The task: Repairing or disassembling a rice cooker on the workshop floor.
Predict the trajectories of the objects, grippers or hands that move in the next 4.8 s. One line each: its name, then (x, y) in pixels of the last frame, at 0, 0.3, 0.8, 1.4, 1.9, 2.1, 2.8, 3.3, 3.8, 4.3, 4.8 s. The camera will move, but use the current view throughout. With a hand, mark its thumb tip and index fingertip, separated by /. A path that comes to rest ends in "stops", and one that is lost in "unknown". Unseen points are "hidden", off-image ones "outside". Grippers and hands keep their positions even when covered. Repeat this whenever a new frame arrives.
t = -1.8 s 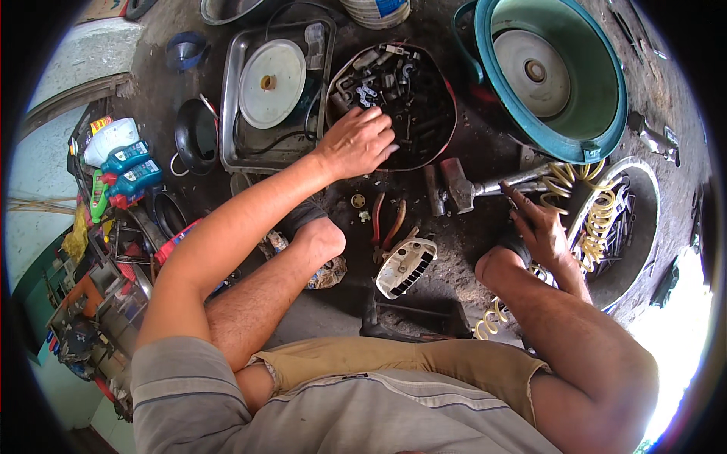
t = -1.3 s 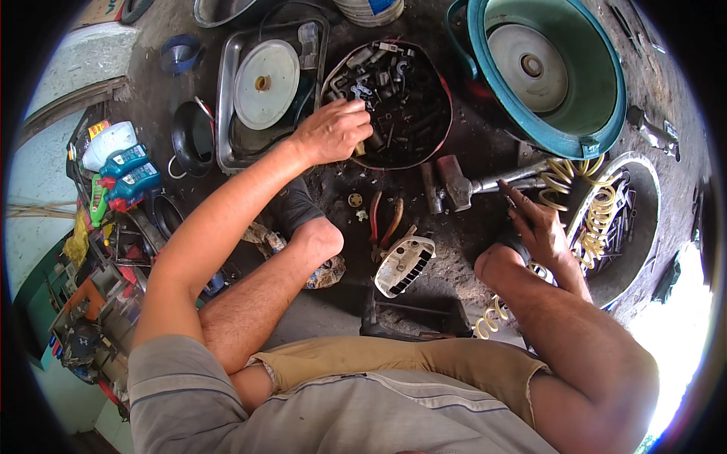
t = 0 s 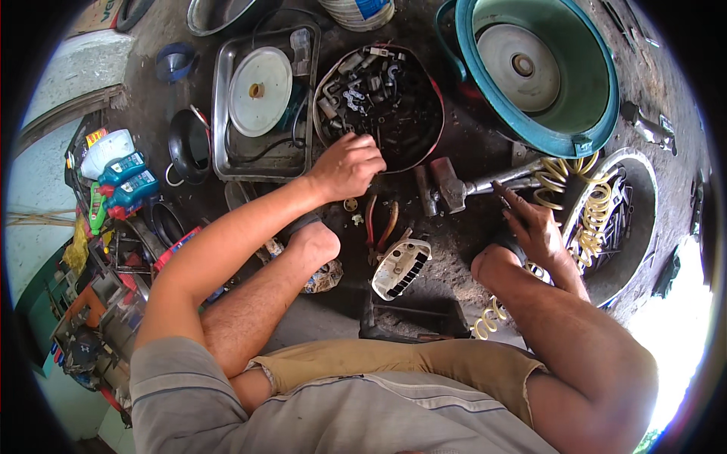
left hand: (373, 166)/(385, 163) (380, 144)/(390, 139) (369, 117)/(403, 91) (352, 117)/(378, 120) (352, 128)/(366, 133) (373, 119)/(377, 115) (389, 113)/(387, 108) (386, 121)/(387, 118) (369, 118)/(379, 103) (356, 137)/(378, 131) (365, 166)/(382, 163)

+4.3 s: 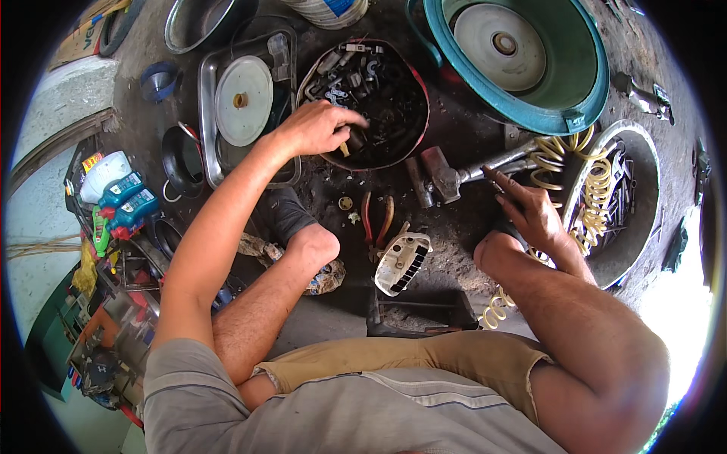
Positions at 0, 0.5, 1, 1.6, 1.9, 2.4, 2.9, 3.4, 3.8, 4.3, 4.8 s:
red-handled screwdriver: (509, 196) (509, 196) (508, 196) (480, 184) (438, 170) (510, 170) (553, 163) (573, 143) (579, 138) (593, 95) outside
small metal screw: hidden hidden hidden (375, 117) (355, 107) (420, 85) (497, 81) (529, 69) (541, 58) hidden hidden
left hand: (343, 135)/(365, 127) (355, 163)/(372, 159) (396, 122)/(395, 114) (364, 116)/(370, 109) (339, 106)/(333, 100) (409, 91)/(411, 63) (500, 85)/(479, 14) (525, 72)/(517, 31) (540, 61)/(531, 38) outside unknown
right hand: (503, 203)/(490, 168) (503, 202)/(490, 167) (500, 204)/(487, 168) (468, 186)/(451, 150) (398, 145)/(380, 114) (498, 157)/(474, 140) (549, 161)/(523, 144) (569, 142)/(565, 123) (570, 127)/(589, 64) (589, 12)/outside unknown

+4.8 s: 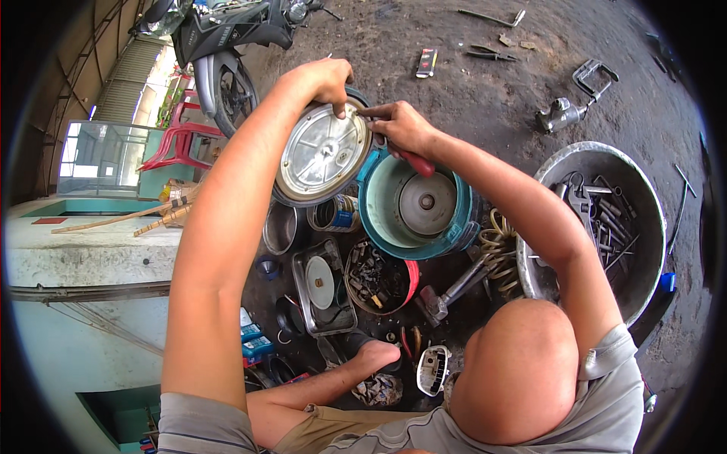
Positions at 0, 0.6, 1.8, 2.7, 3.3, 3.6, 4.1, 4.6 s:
red-handled screwdriver: (407, 155) (404, 153) (408, 142) (408, 142) (408, 140) (410, 140) (402, 146) (373, 165)
left hand: (336, 114)/(347, 77) (337, 119)/(343, 93) stops
right hand: (372, 126)/(361, 116) (365, 127)/(354, 117) (360, 115)/(367, 122) (359, 118)/(365, 122) (357, 113)/(365, 120) (359, 113)/(367, 120) (353, 114)/(355, 124) (351, 114)/(358, 120)

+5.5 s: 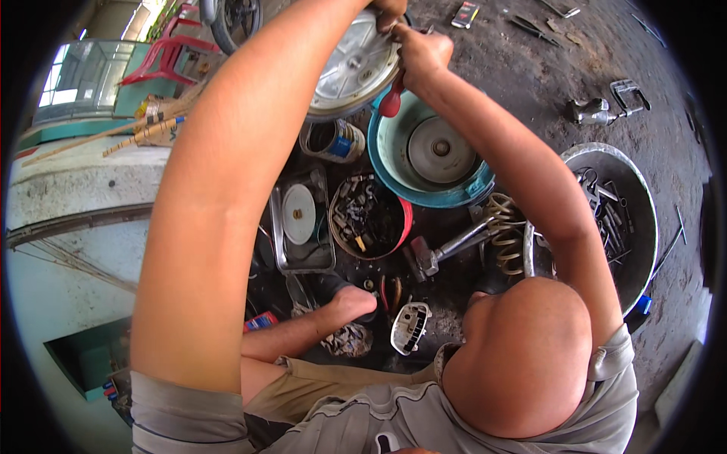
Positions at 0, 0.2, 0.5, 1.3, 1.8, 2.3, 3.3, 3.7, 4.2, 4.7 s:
red-handled screwdriver: (395, 91) (388, 88) (396, 88) (413, 88) (401, 87) (400, 86) (388, 97) (388, 93) (393, 122) (434, 280)
left hand: (377, 29)/(379, 8) (378, 29)/(379, 8) (375, 28)/(380, 9) (379, 26)/(382, 16) (375, 30)/(383, 9) (381, 32)/(384, 10) (377, 33)/(380, 10) (377, 32)/(379, 10) (376, 39)/(379, 19) (253, 157)/(272, 162)
right hand: (392, 29)/(401, 39) (390, 21)/(393, 35) (390, 18)/(400, 36) (390, 23)/(405, 31) (385, 30)/(399, 39) (392, 29)/(400, 38) (389, 31)/(392, 44) (386, 30)/(391, 39) (397, 53)/(397, 62) (393, 243)/(400, 249)

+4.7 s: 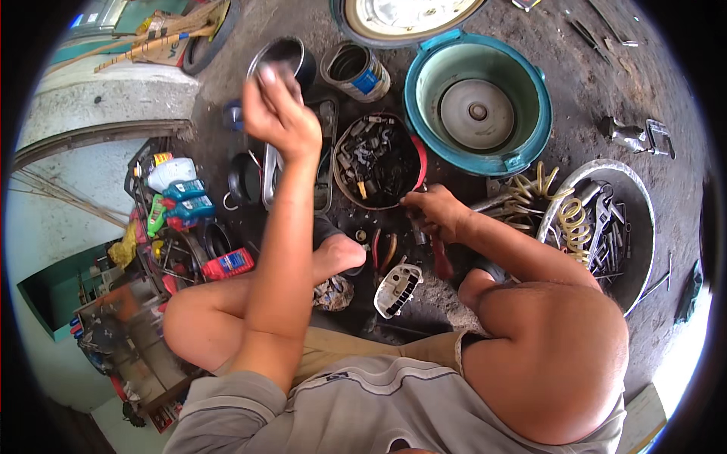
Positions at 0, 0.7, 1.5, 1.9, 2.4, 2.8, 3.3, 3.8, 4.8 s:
red-handled screwdriver: (438, 247) (447, 246) (440, 237) (487, 151) (507, 139) (516, 103) (504, 33) (501, 34) (500, 27)
small metal screw: hidden hidden (384, 134) (422, 92) (448, 77) (468, 38) outside outside outside
left hand: (275, 63)/(295, 76) (380, 168)/(377, 165) (371, 139)/(380, 132) (407, 96)/(419, 93) (436, 76)/(447, 74) (460, 35)/(468, 38) outside outside outside
right hand: (402, 198)/(408, 206) (421, 198)/(424, 205) (427, 241)/(423, 242) (487, 169)/(487, 129) (509, 164)/(510, 125) (512, 120)/(517, 85) (503, 43)/(512, 40) (499, 41)/(509, 37) (498, 36)/(507, 40)

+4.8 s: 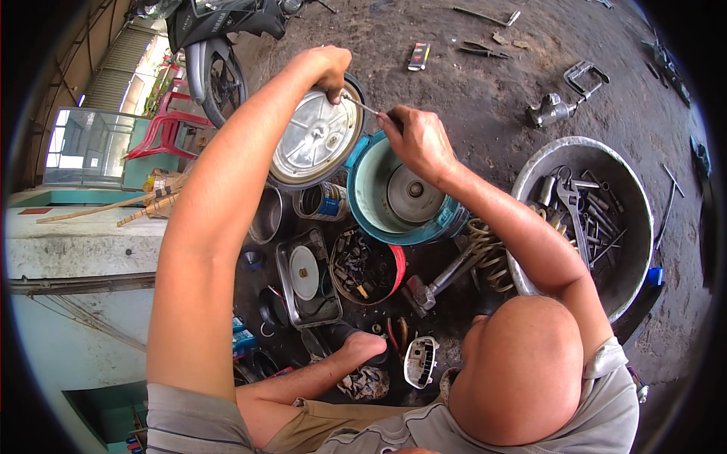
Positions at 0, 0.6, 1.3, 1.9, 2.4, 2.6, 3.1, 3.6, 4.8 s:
right hand: (385, 127)/(396, 123) (386, 118)/(396, 121) (383, 123)/(392, 133) (390, 111)/(398, 112) (384, 116)/(389, 124) (389, 112)/(393, 125) (390, 110)/(404, 102) (388, 113)/(398, 123) (387, 114)/(391, 123)

